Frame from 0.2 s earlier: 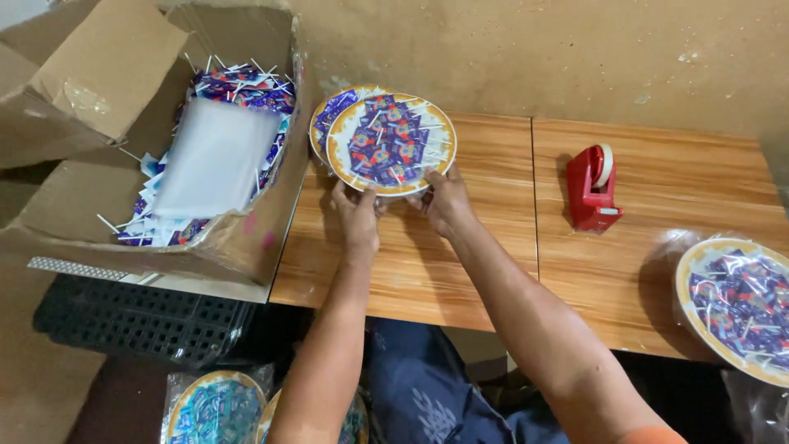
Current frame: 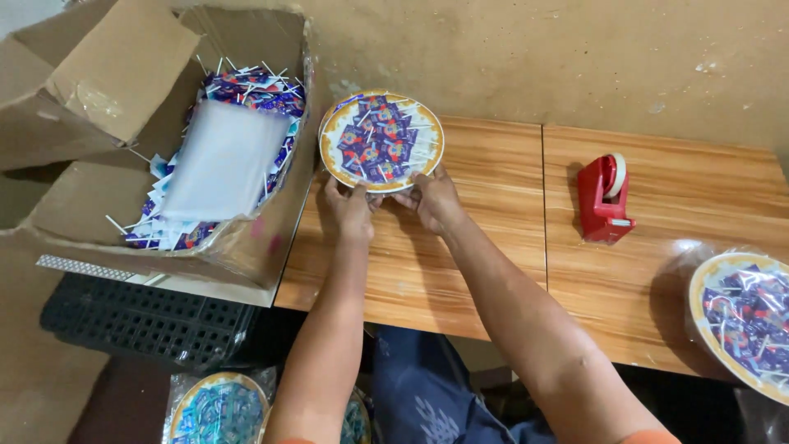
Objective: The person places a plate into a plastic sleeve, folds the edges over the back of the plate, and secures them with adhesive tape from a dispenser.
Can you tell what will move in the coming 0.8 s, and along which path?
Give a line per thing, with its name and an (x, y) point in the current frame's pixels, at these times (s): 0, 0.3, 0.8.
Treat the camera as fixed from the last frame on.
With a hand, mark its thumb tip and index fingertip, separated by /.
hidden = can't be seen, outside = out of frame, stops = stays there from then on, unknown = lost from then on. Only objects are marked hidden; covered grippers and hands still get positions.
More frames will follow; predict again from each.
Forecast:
orange-rimmed plate of purple lollipops: (382, 142) (372, 122) (375, 112)
left hand: (360, 182)/(331, 177) (359, 159)/(322, 163) (394, 187)/(390, 155)
right hand: (414, 172)/(426, 156) (382, 184)/(403, 144) (400, 185)/(411, 146)

